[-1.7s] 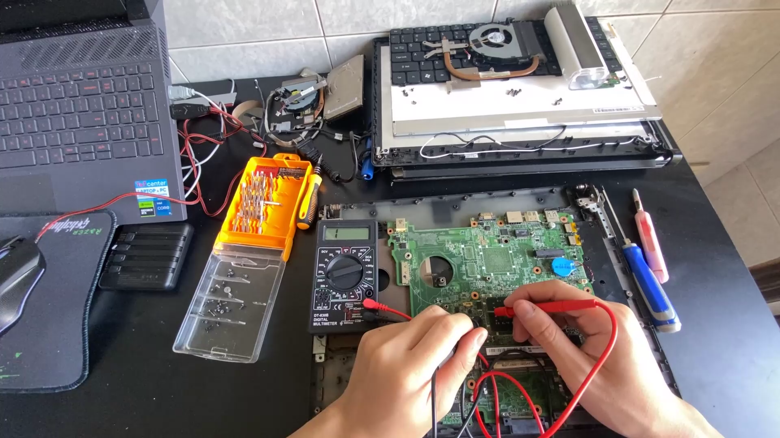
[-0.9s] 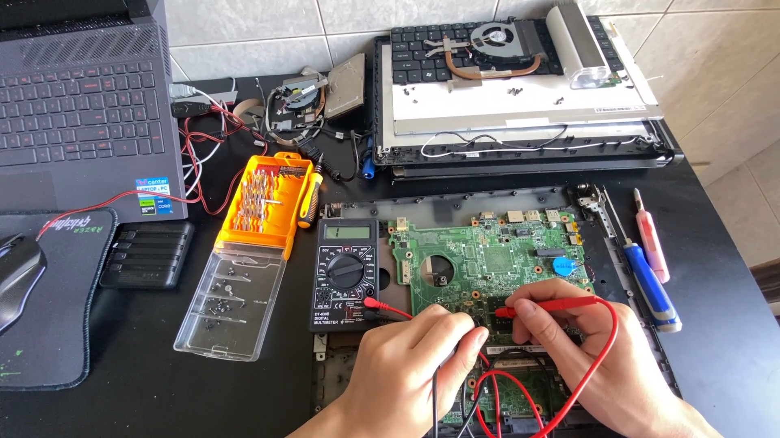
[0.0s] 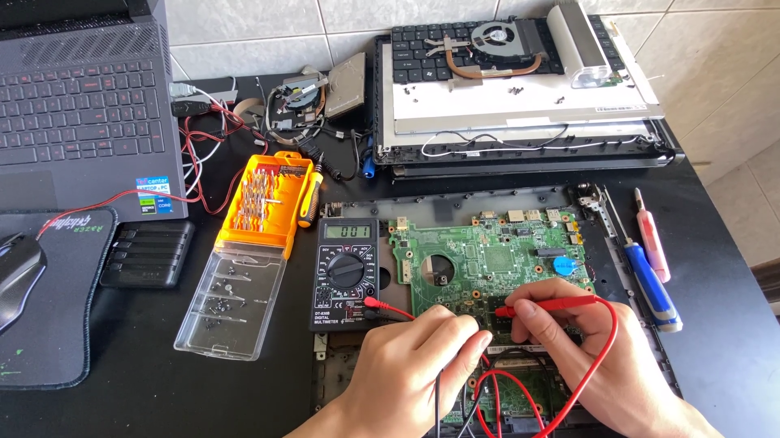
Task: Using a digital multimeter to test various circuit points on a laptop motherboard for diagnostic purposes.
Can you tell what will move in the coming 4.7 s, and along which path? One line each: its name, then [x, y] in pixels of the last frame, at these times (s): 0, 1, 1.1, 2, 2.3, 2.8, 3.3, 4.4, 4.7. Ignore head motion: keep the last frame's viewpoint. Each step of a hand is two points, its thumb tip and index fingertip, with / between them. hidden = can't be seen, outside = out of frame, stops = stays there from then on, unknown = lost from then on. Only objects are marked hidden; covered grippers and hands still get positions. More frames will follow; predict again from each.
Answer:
red multimeter probe: [545, 305] [582, 295] [576, 298] [569, 315] stops
black multimeter probe: [455, 354] [448, 323] [448, 326] [466, 371] [469, 369] [473, 371] stops
left hand: [480, 334]/[470, 342] [468, 328]/[464, 297] [469, 327]/[465, 304] [499, 364]/[490, 361] [504, 370]/[487, 356] [506, 369]/[492, 361] stops
right hand: [524, 304]/[516, 338] [589, 264]/[554, 304] [578, 269]/[549, 308] [539, 291]/[536, 336] [536, 293]/[534, 335] [534, 295]/[529, 331] stops

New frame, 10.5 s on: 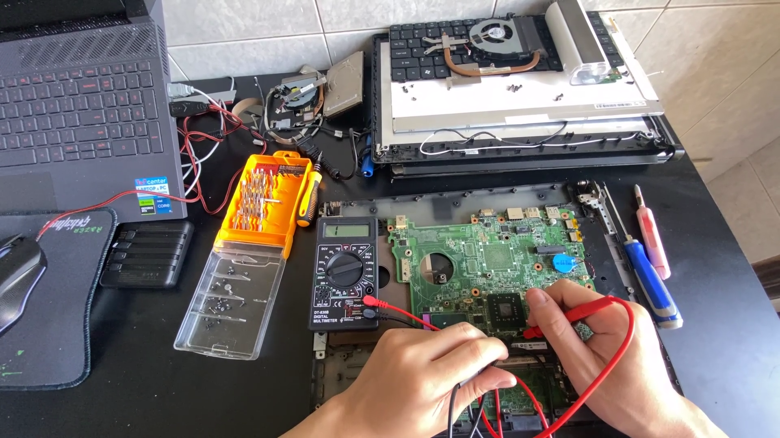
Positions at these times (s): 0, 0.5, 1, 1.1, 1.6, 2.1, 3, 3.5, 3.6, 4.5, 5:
right hand: [534, 296]/[534, 332] [535, 297]/[541, 334] [537, 296]/[551, 337] [537, 295]/[548, 337] [537, 295]/[543, 334] [537, 295]/[546, 335] [537, 296]/[548, 335] [537, 296]/[540, 330] stops

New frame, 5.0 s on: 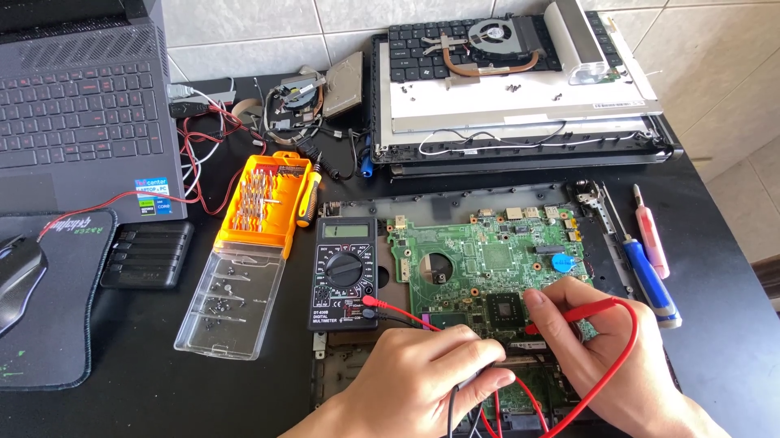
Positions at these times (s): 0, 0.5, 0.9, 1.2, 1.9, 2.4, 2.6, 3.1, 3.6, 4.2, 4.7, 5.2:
red multimeter probe: [570, 315] [571, 315] [570, 315] [570, 315] [570, 315] [572, 316] [564, 314] [554, 316] stops
black multimeter probe: [470, 377] [471, 377] [470, 377] [470, 377] [470, 377] [458, 365] [450, 350] stops
left hand: [506, 370]/[498, 359] [506, 368]/[498, 361] [507, 368]/[498, 361] [505, 366]/[499, 361] [506, 367]/[500, 362] [491, 347]/[490, 342] [478, 331]/[480, 325] [477, 326]/[477, 322] stops
right hand: [532, 297]/[542, 330] [532, 297]/[539, 328] [533, 298]/[540, 329] [533, 298]/[539, 327] [532, 298]/[539, 329] [533, 297]/[528, 311] [529, 300]/[522, 298] [523, 303]/[510, 297] stops

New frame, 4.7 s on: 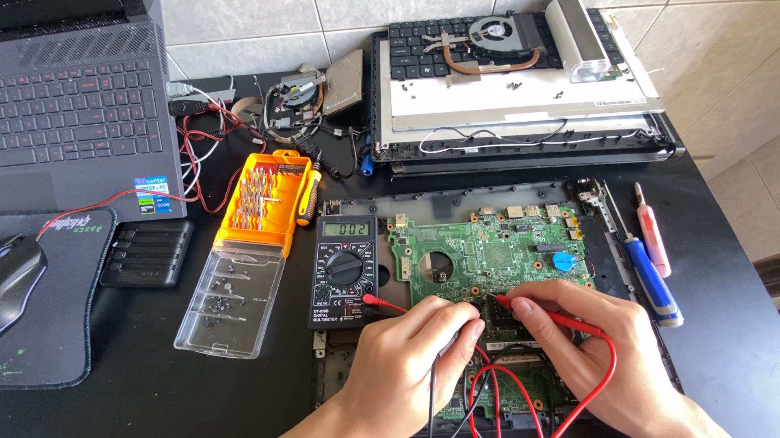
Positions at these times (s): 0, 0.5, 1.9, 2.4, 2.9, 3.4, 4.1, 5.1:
right hand: [520, 304]/[507, 298] [520, 305]/[508, 299] [521, 306]/[510, 299] [523, 306]/[512, 298] [521, 305]/[510, 297] [520, 305]/[509, 297] [520, 306]/[509, 298] [527, 306]/[521, 312]

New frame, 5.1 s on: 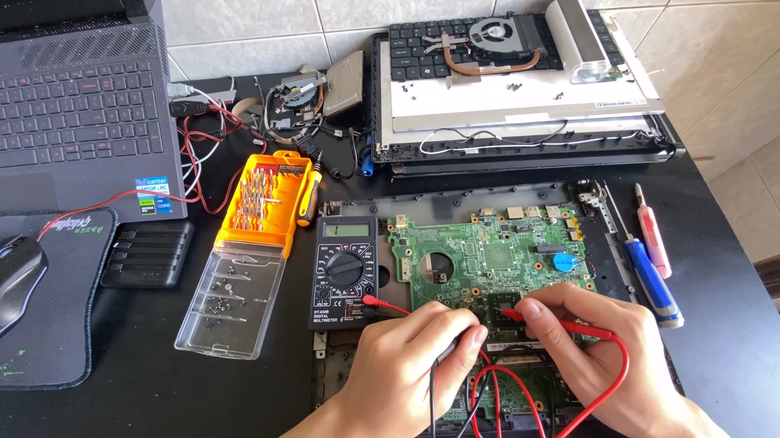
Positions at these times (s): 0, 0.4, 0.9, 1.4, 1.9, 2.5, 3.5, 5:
left hand: [477, 331]/[474, 329] [484, 338]/[483, 338] stops

